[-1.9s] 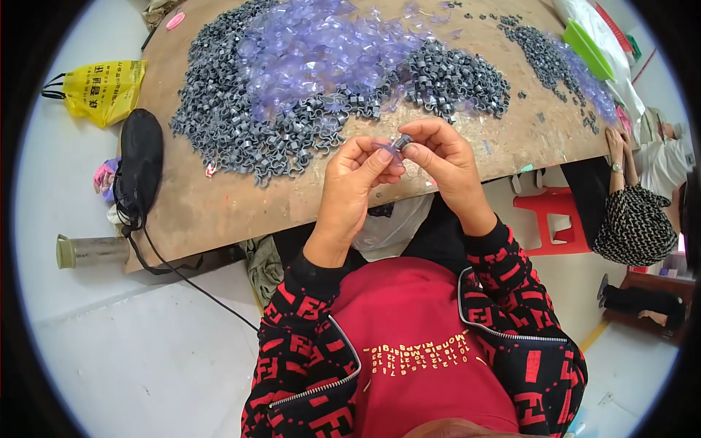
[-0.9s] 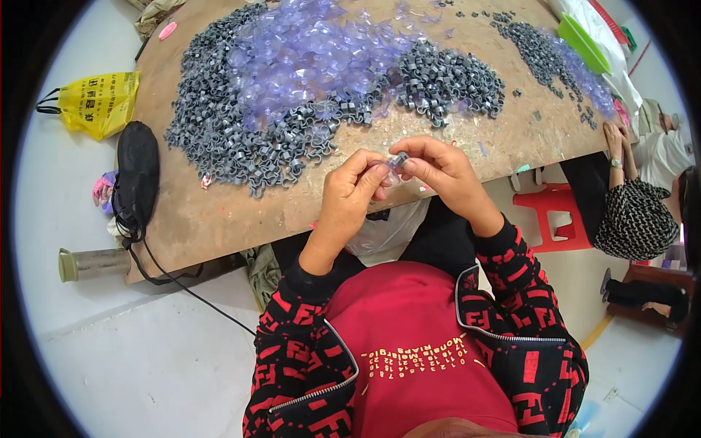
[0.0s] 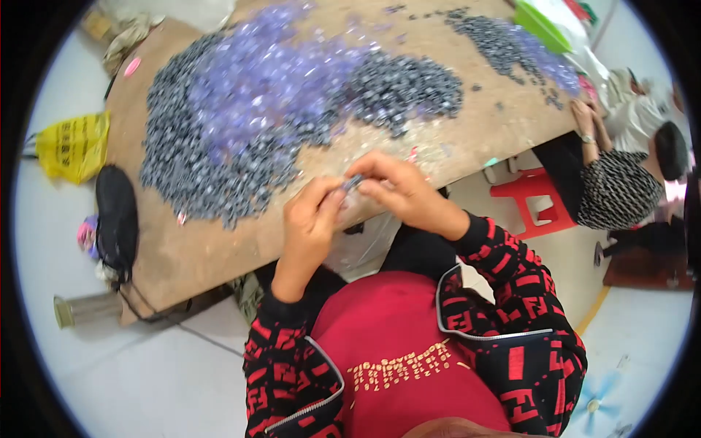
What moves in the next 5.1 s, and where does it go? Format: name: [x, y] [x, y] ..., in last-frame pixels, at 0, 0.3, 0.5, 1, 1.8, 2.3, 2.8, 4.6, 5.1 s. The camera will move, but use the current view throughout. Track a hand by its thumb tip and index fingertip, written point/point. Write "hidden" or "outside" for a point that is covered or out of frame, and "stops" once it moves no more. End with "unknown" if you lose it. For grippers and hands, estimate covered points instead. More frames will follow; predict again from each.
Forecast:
translucent purple plastic piece: [345, 187] [329, 206] [337, 198] [337, 217] [341, 208] [332, 196] [344, 210] [323, 197] [330, 210]
small gray plastic clip: [355, 181] [350, 187] [347, 192] [348, 197] [350, 204] [337, 187] [348, 204] [332, 188] [335, 205]
left hand: [339, 193]/[341, 188] [327, 207]/[337, 210] [333, 203]/[335, 200] [331, 214]/[337, 217] [333, 204]/[340, 207] [324, 194]/[330, 206] [331, 207]/[338, 208] [316, 198]/[327, 196] [323, 213]/[334, 214]
right hand: [362, 187]/[354, 174] [355, 207]/[347, 198] [352, 200]/[345, 185] [359, 216]/[347, 209] [357, 205]/[343, 192] [344, 189]/[345, 182] [352, 205]/[352, 191] [360, 144]/[356, 147] [344, 200]/[341, 200]

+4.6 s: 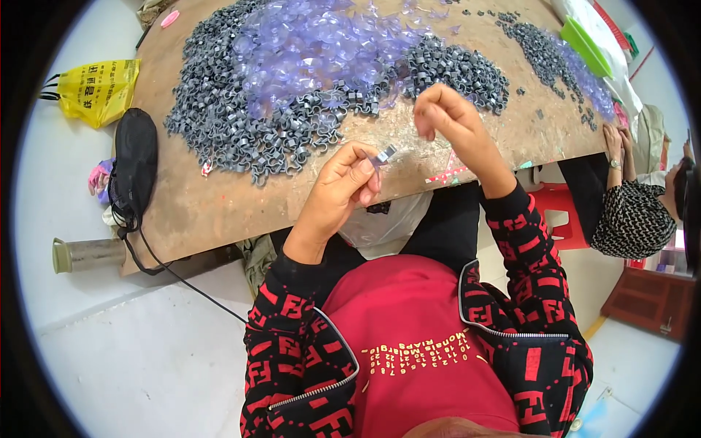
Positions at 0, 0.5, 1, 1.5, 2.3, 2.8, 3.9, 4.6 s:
translucent purple plastic piece: [376, 162] [378, 177] hidden hidden hidden hidden hidden hidden
small gray plastic clip: [387, 154] [384, 172] hidden hidden hidden hidden hidden hidden
translucent purple plastic piece: hidden hidden hidden [376, 164] [341, 151] [355, 141] [374, 154] [378, 155]
small gray plastic clip: hidden hidden hidden hidden hidden [408, 119] [384, 145] [387, 146]
left hand: [369, 161]/[380, 162] [372, 178]/[380, 181] [373, 228]/[380, 209] [372, 171]/[372, 157] [334, 151]/[331, 141] [347, 147]/[347, 140] [369, 153]/[373, 148] [371, 156]/[376, 153]
right hand: [422, 117]/[416, 120] [396, 168]/[391, 169] [404, 105]/[396, 100] [389, 162]/[386, 156] [400, 113]/[400, 108] [415, 122]/[410, 112] [392, 150]/[387, 134] [395, 152]/[389, 138]

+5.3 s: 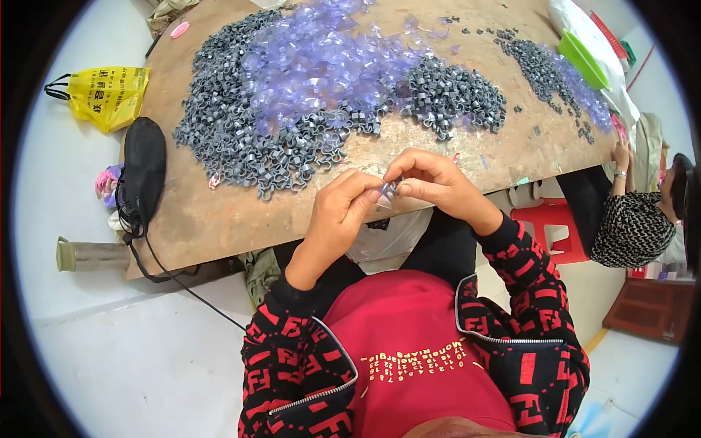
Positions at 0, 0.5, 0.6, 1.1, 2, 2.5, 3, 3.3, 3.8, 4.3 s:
translucent purple plastic piece: [384, 192] [393, 226] [394, 215] [393, 215] [390, 204] [386, 180] [392, 205] [380, 192] [384, 193] hidden
small gray plastic clip: [392, 186] [403, 225] [403, 213] [402, 212] [395, 203] [392, 177] [398, 205] [394, 187] [396, 187] hidden
left hand: [376, 191]/[379, 189] [386, 220]/[393, 227] [389, 216]/[393, 216] [387, 216]/[392, 208] [386, 199]/[393, 203] [378, 180]/[383, 176] [381, 200]/[387, 198] [374, 192]/[381, 188] [373, 191]/[382, 185] [362, 248]/[369, 235]
right hand: [400, 189]/[394, 180] [414, 239]/[421, 219] [411, 228]/[418, 213] [418, 209]/[420, 203] [403, 213]/[410, 199] [397, 171]/[401, 175] [404, 204]/[410, 197] [409, 186]/[405, 187] [406, 194]/[398, 180] [430, 185]/[422, 179]

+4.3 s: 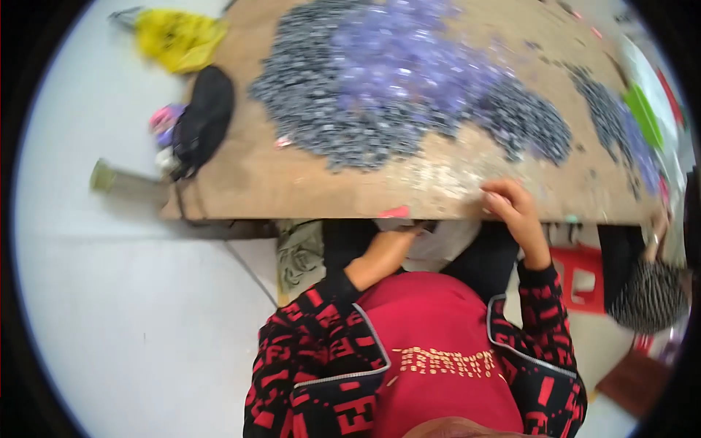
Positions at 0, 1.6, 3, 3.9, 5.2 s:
black mesh drawstring pouch: [204, 118] [205, 121] [196, 130] [192, 138] [192, 138]
left hand: [408, 242]/[419, 232] [247, 65]/[241, 64] [230, 77]/[224, 77] [256, 61]/[257, 48] [417, 175]/[419, 163]
right hand: [491, 198]/[484, 190] [514, 189]/[511, 189] [516, 187]/[512, 186] [511, 189]/[506, 186] [467, 142]/[465, 130]

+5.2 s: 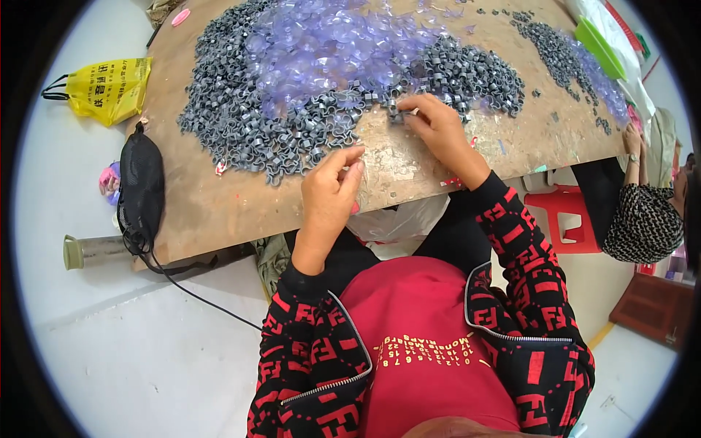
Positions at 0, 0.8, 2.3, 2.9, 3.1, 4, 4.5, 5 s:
translucent purple plastic piece: hidden [274, 81] [405, 164] [381, 159] [376, 155] [398, 152] [389, 161] [413, 149]
small gray plastic clip: hidden hidden hidden [389, 112] [397, 109] [427, 144] [429, 150] [454, 136]
left hand: [358, 169]/[358, 155] [269, 96]/[270, 77] [398, 164]/[394, 151] [375, 163]/[375, 156] [370, 156]/[373, 143] [395, 157]/[398, 141] [378, 161]/[385, 149] [402, 153]/[401, 145]
right hand: [407, 118]/[402, 105] [419, 120]/[421, 110] [415, 168]/[409, 156] [399, 115]/[391, 105] [397, 116]/[393, 104] [428, 148]/[423, 132] [429, 144]/[416, 150] [451, 136]/[439, 119]

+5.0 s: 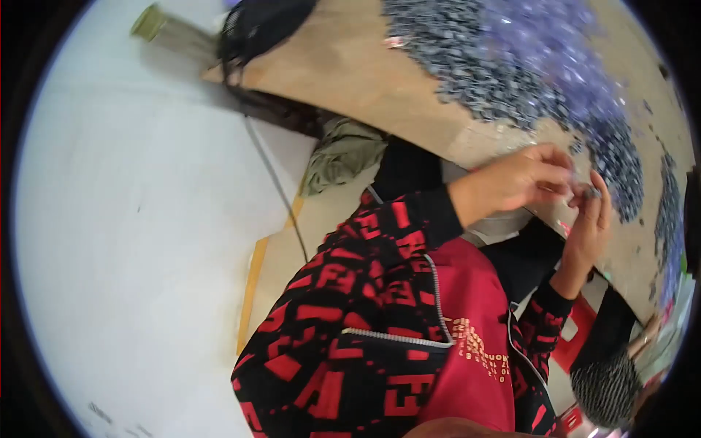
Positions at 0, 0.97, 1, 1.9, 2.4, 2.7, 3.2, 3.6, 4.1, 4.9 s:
translucent purple plastic piece: [572, 177] [556, 181] [555, 180] [555, 182] [557, 181] [553, 182] [552, 180] [556, 175] [539, 177] [553, 191]
small gray plastic clip: [592, 193] [567, 186] [566, 186] [563, 189] [569, 191] [563, 190] [560, 183] [563, 173] [564, 180] [566, 194]
left hand: [563, 173]/[564, 165] [553, 177]/[553, 175] [553, 177]/[552, 177] [552, 179]/[552, 180] [553, 177]/[554, 177] [552, 172]/[550, 180] [549, 169]/[545, 178] [552, 168]/[548, 179] [539, 173]/[539, 181] [550, 185]/[551, 184]
right hand: [591, 191]/[590, 171] [566, 194]/[575, 182] [566, 193]/[574, 182] [565, 196]/[565, 183] [579, 199]/[570, 185] [573, 195]/[563, 186] [563, 190]/[561, 175] [568, 182]/[565, 168] [546, 192]/[556, 183] [571, 201]/[567, 185]

